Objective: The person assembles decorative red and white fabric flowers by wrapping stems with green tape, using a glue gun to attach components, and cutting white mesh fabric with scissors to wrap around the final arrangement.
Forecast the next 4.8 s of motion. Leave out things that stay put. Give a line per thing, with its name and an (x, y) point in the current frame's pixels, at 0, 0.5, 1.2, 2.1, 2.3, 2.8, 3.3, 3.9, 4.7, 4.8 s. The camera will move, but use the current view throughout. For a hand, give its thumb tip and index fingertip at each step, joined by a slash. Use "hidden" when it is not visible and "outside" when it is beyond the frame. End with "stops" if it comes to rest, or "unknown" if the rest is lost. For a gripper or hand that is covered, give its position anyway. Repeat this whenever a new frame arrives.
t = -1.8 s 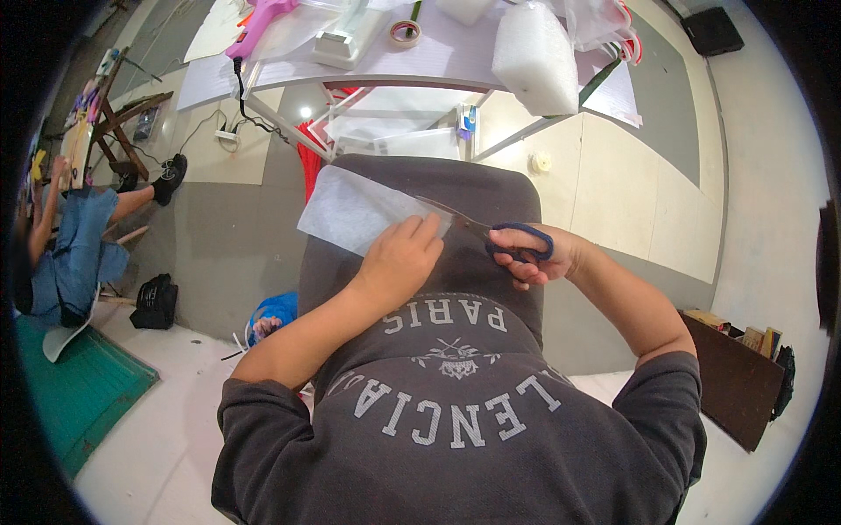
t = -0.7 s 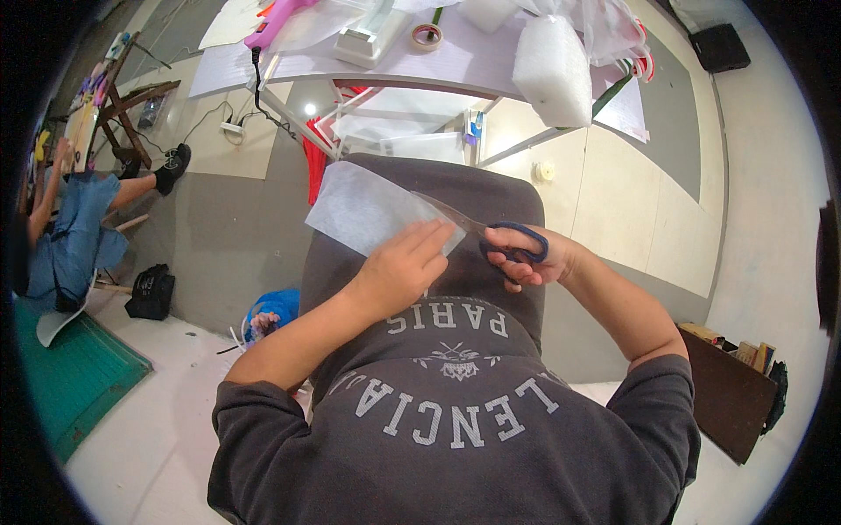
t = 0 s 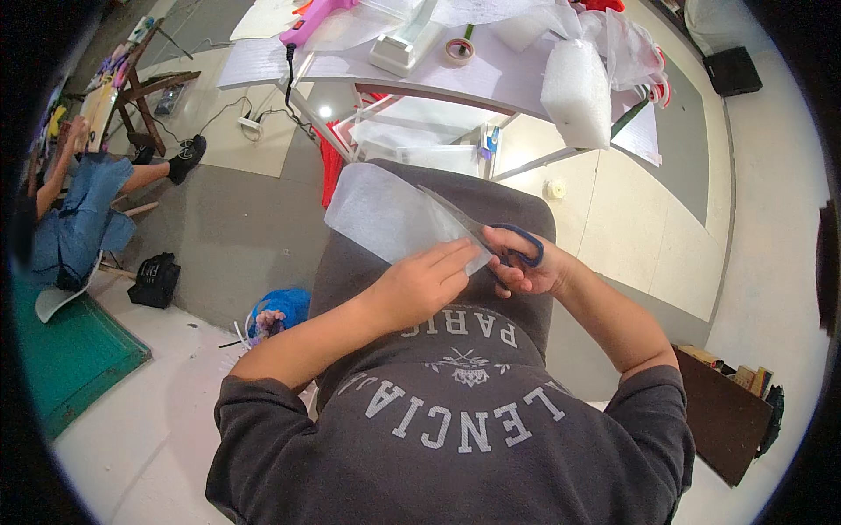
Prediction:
blue-handled scissors: (486, 234) (484, 235) (473, 226) (462, 218) (458, 215) (449, 209) (442, 199) (430, 198) (411, 196) (410, 199)
large white mesh fabric sheet: (394, 219) (397, 220) (401, 228) (403, 238) (401, 237) (401, 238) (390, 237) (395, 240) (407, 249) (406, 250)
left hand: (453, 286)/(455, 274) (460, 294)/(467, 281) (471, 321)/(468, 309) (480, 343)/(474, 334) (482, 345)/(476, 336) (481, 355)/(472, 346) (475, 372)/(467, 361) (472, 383)/(466, 375) (399, 252)/(384, 242) (319, 182)/(316, 193)
right hand: (491, 225)/(502, 260) (487, 221)/(495, 256) (472, 214)/(481, 246) (454, 197)/(455, 231) (448, 195)/(445, 228) (438, 187)/(439, 223) (433, 176)/(430, 213) (423, 173)/(424, 206) (396, 200)/(408, 220) (393, 201)/(406, 223)

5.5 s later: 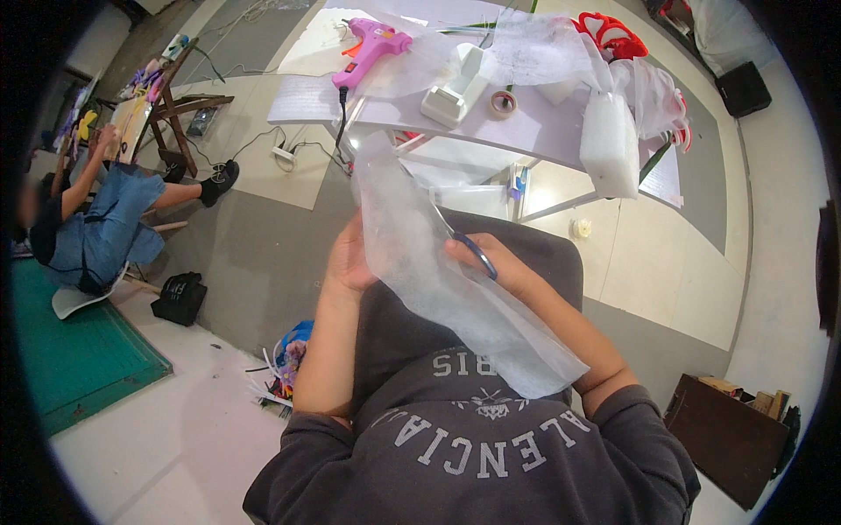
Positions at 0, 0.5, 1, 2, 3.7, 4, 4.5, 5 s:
blue-handled scissors: (452, 234) (466, 224) (485, 213) (487, 271) (448, 256) (447, 257) (453, 252) (460, 237)
large white mesh fabric sheet: (440, 278) (446, 266) (449, 264) (428, 291) (411, 266) (410, 263) (411, 257) (418, 254)
left hand: (355, 206)/(391, 201) (349, 193)/(396, 180) (379, 203)/(376, 187) (398, 264)/(391, 246) (395, 273)/(378, 247) (398, 272)/(380, 248) (403, 278)/(388, 251) (412, 287)/(402, 259)
right hand: (445, 243)/(445, 266) (463, 242)/(491, 252) (490, 214)/(492, 240) (512, 261)/(503, 304) (471, 245)/(459, 279) (470, 244)/(460, 278) (474, 236)/(462, 273) (478, 226)/(459, 263)

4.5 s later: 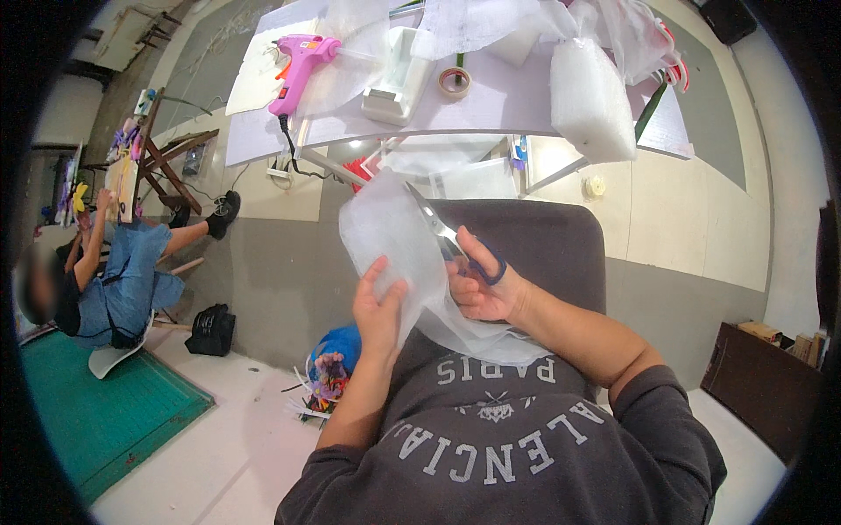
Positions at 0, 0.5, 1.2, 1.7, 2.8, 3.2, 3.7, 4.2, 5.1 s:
blue-handled scissors: (453, 244) (456, 227) (480, 260) outside (292, 25) stops
large white mesh fabric sheet: (407, 260) (416, 255) (418, 257) (422, 247) (409, 241) (431, 239) (472, 215) (487, 238) (450, 191)
left hand: (403, 284)/(384, 258) (414, 291)/(400, 263) (405, 268)/(393, 251) (401, 248)/(388, 237) (385, 244)/(371, 232) (404, 232)/(391, 217) (441, 219)/(423, 200) (445, 225)/(431, 197) (298, 60)/(335, 12)
right hand: (465, 229)/(459, 270) (468, 217)/(455, 261) (491, 302)/(499, 281) outside (272, 13)/(278, 9) (639, 94)/(641, 97) (494, 240)/(509, 181) (534, 259)/(529, 238) (634, 244)/(628, 233)

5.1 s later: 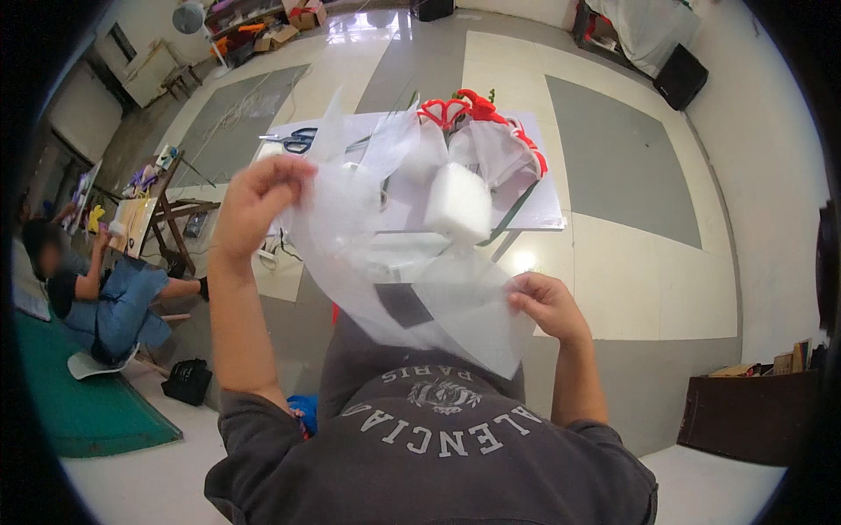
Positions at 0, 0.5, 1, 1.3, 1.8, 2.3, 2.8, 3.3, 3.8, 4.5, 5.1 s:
large white mesh fabric sheet: (339, 256) (354, 177) (357, 168) stops
small white mesh fabric piece: (470, 304) (479, 291) (474, 307) (455, 296) (437, 288) (444, 306) (498, 328) (461, 239) (498, 246) (506, 277) (508, 272)
red and white flower bouquet with foam base: (469, 157) (469, 157) (469, 157) (469, 157) (470, 173) (475, 168) (471, 169) (474, 128) (471, 154) (473, 173) (485, 160)
left hand: (288, 192)/(305, 170) (356, 102)/(365, 82) (369, 101)/(360, 80) (425, 186)/(419, 176) (434, 196)/(422, 189) (464, 216)/(459, 194) (469, 214)/(460, 194) (449, 209)/(456, 197) (460, 199)/(459, 194) (462, 188)/(438, 188) (497, 274)/(490, 207)
right hand: (509, 300)/(506, 294) (513, 295)/(508, 286) (496, 257)/(490, 251) (482, 230)/(460, 251) (467, 246)/(450, 251) (468, 274)/(474, 255) (516, 302)/(507, 287) (505, 178)/(512, 154) (544, 215)/(542, 196) (535, 240)/(532, 230) (522, 248)/(516, 229)

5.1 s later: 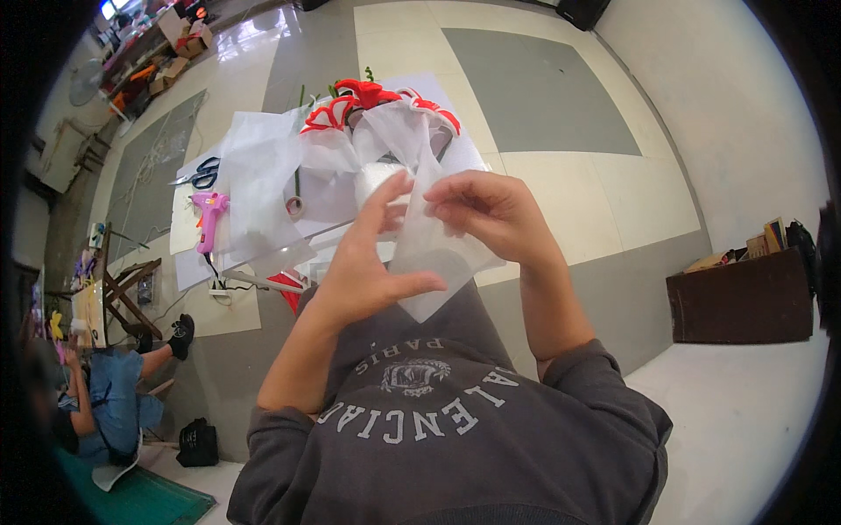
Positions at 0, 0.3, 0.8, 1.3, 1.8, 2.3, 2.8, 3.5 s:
small white mesh fabric piece: (438, 243) (419, 224) (430, 226) (420, 225) (440, 259) (421, 181) (445, 198) (466, 198)
left hand: (428, 248)/(400, 182) (385, 208)/(372, 179) (388, 217)/(381, 194) (340, 214)/(341, 190) (389, 254)/(394, 218) (367, 231)/(355, 208) (391, 250)/(386, 197) (409, 271)/(406, 235)
right hand: (445, 214)/(433, 196) (448, 237)/(444, 175) (446, 208)/(433, 187) (507, 210)/(498, 193) (464, 199)/(454, 203) (507, 201)/(517, 175) (444, 267)/(449, 241) (551, 224)/(526, 184)

